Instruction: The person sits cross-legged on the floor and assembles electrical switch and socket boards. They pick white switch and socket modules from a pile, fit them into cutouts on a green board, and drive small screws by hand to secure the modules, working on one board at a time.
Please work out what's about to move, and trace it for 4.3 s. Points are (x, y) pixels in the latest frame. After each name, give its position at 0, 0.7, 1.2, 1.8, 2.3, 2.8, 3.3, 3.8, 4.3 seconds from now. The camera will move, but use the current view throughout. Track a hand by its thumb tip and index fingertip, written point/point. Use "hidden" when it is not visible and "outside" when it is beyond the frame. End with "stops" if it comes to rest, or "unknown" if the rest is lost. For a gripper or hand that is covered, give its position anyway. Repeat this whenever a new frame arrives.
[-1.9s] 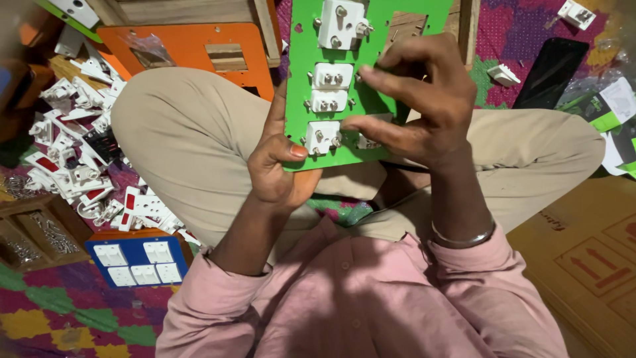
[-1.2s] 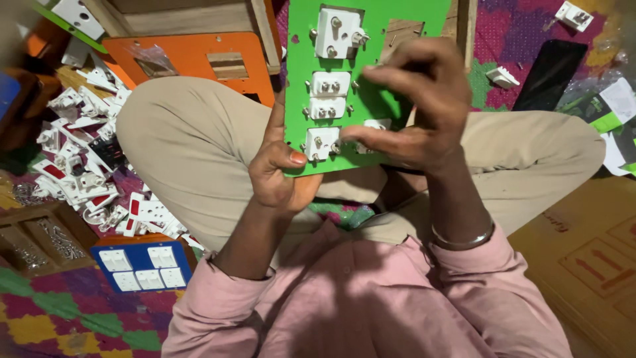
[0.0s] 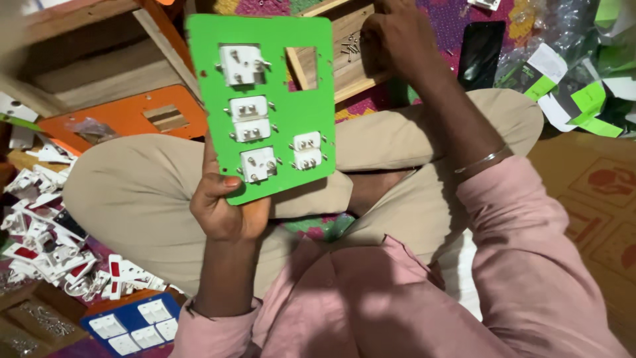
green switch board: (266, 104) (308, 181) (319, 230) (232, 190) (193, 163) (247, 142) (254, 145) (259, 142) (261, 145)
left hand: (227, 179)/(225, 107) (251, 226)/(283, 160) (233, 218)/(294, 183) (238, 236)/(264, 193) (295, 251)/(300, 222) (304, 231)/(303, 211) (306, 223)/(304, 209) (305, 219)/(304, 204) (307, 220)/(310, 205)
right hand: (370, 26)/(363, 21) (352, 159)/(355, 168) (367, 152)/(356, 143) (368, 222)/(363, 204) (326, 232)/(323, 216) (326, 201)/(325, 198) (316, 189)/(315, 177) (311, 189)/(313, 174) (310, 186)/(318, 171)

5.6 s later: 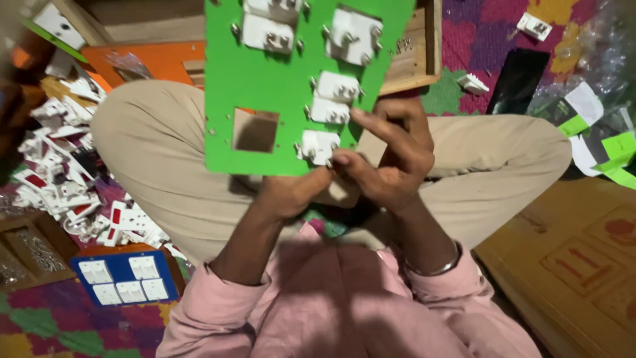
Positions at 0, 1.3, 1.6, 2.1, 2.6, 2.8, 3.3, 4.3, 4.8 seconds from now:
green switch board: (296, 80) (273, 100) (335, 103) (396, 115) (309, 51) (218, 15) (338, 139) (353, 170) (353, 195)
white switch module: (473, 85) (473, 85) (473, 85) (473, 85) (473, 85) (473, 85) (473, 85) (479, 138) (455, 216)
left hand: (331, 162)/(332, 134) (333, 193)/(334, 177) (325, 154)/(335, 133) (322, 117)/(304, 56) (261, 109)/(264, 71) (188, 92)/(154, 54) (301, 88)/(311, 82) (329, 139)/(346, 123) (321, 163)/(364, 135)
right hand: (336, 162)/(362, 111) (363, 225)/(373, 162) (466, 138)/(426, 106) (496, 147)/(461, 127) (515, 62)/(487, 44) (424, 48)/(432, 46) (405, 122)/(383, 115) (478, 152)/(489, 123) (458, 231)/(461, 197)

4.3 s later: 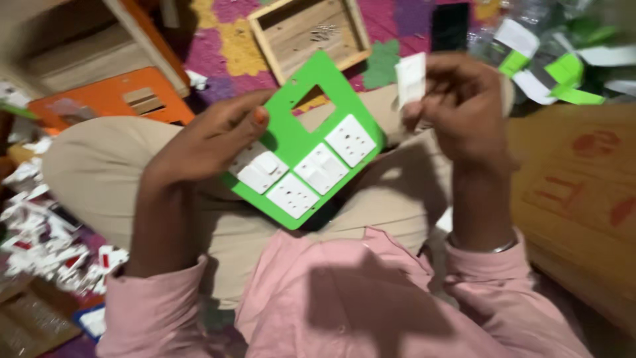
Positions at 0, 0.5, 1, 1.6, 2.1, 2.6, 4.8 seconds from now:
green switch board: (303, 144) (297, 162) (286, 154) (281, 167) (288, 172) (310, 146) (307, 123)
white switch module: (410, 80) (403, 144) (433, 123) (384, 123) (317, 140) (332, 123) (316, 109)
left hand: (265, 117)/(288, 104) (242, 130)/(299, 105) (212, 113)/(280, 81) (222, 121)/(291, 99) (256, 120)/(293, 140) (301, 123)/(309, 119) (304, 96)/(300, 84)
right hand: (418, 96)/(419, 64) (407, 169)/(400, 136) (432, 155)/(435, 119) (382, 124)/(380, 97) (310, 135)/(301, 111) (333, 131)/(335, 100) unknown

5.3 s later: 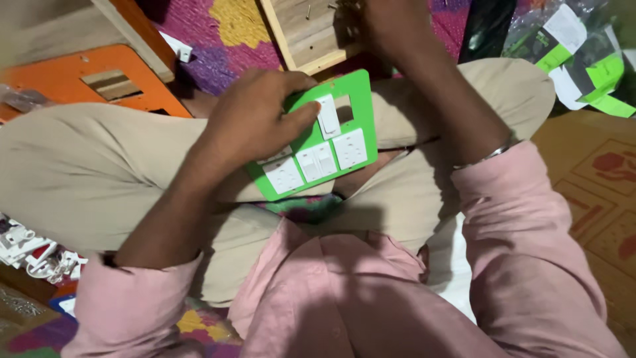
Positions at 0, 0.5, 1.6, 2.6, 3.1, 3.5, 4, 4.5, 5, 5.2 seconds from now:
green switch board: (313, 137) (311, 135) (313, 146) (314, 152) (390, 153) (388, 164) (333, 151) (329, 150) (332, 135) (349, 139)
white switch module: (328, 116) (327, 116) (325, 122) (325, 116) (380, 139) (389, 153) (352, 128) (343, 132) (338, 116) (342, 128)
left hand: (315, 110)/(312, 90) (314, 108)/(311, 87) (313, 119)/(308, 99) (317, 124)/(313, 103) (373, 150)/(375, 124) (386, 168)/(386, 143) (347, 128)/(342, 104) (337, 125)/(324, 105) (326, 107)/(314, 90) (324, 119)/(312, 100)
right hand: (343, 12)/(349, 7) (390, 26)/(395, 29) (331, 121)/(327, 112) (337, 136)/(337, 125) (385, 151)/(406, 141) (387, 154)/(388, 127) (360, 122)/(354, 101) (375, 6)/outside (360, 1)/outside (402, 47)/(402, 51)

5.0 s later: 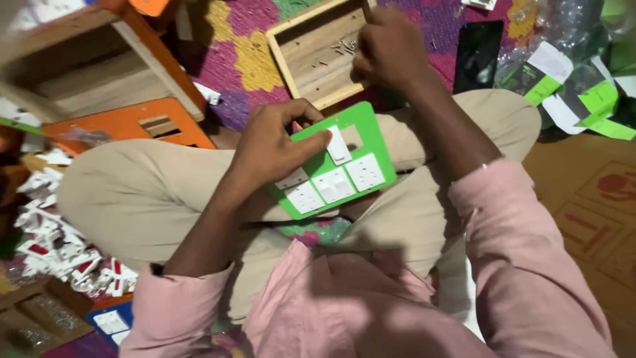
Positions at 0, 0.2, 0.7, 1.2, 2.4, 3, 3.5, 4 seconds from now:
green switch board: (333, 162) (345, 164) (379, 155) (395, 204) (346, 182) (322, 109) (316, 96) (325, 99)
white switch module: (338, 145) (339, 155) (345, 185) (355, 232) hidden hidden hidden hidden
left hand: (327, 138)/(317, 124) (322, 148)/(312, 132) (333, 150)/(320, 134) (285, 232)/(319, 221) (320, 243)/(327, 217) (301, 174)/(306, 158) (300, 158)/(300, 143) (302, 161)/(305, 143)
right hand: (359, 50)/(367, 42) (391, 86)/(393, 89) (495, 159)/(501, 145) (430, 305)/(465, 334) (325, 247)/(307, 257) (307, 171)/(302, 163) (302, 152)/(302, 142) (311, 154)/(310, 144)

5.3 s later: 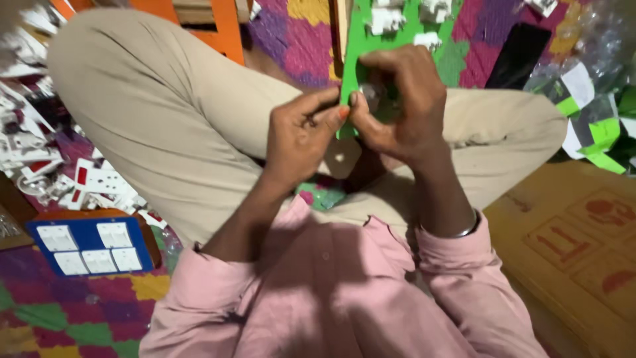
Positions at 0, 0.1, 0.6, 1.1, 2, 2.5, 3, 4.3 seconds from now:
green switch board: (393, 45) (388, 48) (391, 47) (305, 12) (317, 16) (418, 147) (400, 113) (364, 127)
white switch module: hidden hidden hidden (294, 49) (298, 51) (387, 163) (364, 134) (344, 152)
left hand: (344, 110)/(346, 90) (347, 111)/(349, 90) (341, 108)/(344, 86) (271, 75)/(270, 56) (271, 77)/(274, 55) (355, 174)/(371, 172) (341, 174)/(345, 87) (349, 167)/(348, 128)
right hand: (364, 75)/(373, 53) (370, 70)/(379, 47) (357, 85)/(370, 54) (445, 15)/(451, 14) (443, 4)/outside (547, 66)/(535, 63) (525, 89)/(523, 81) (373, 154)/(379, 136)

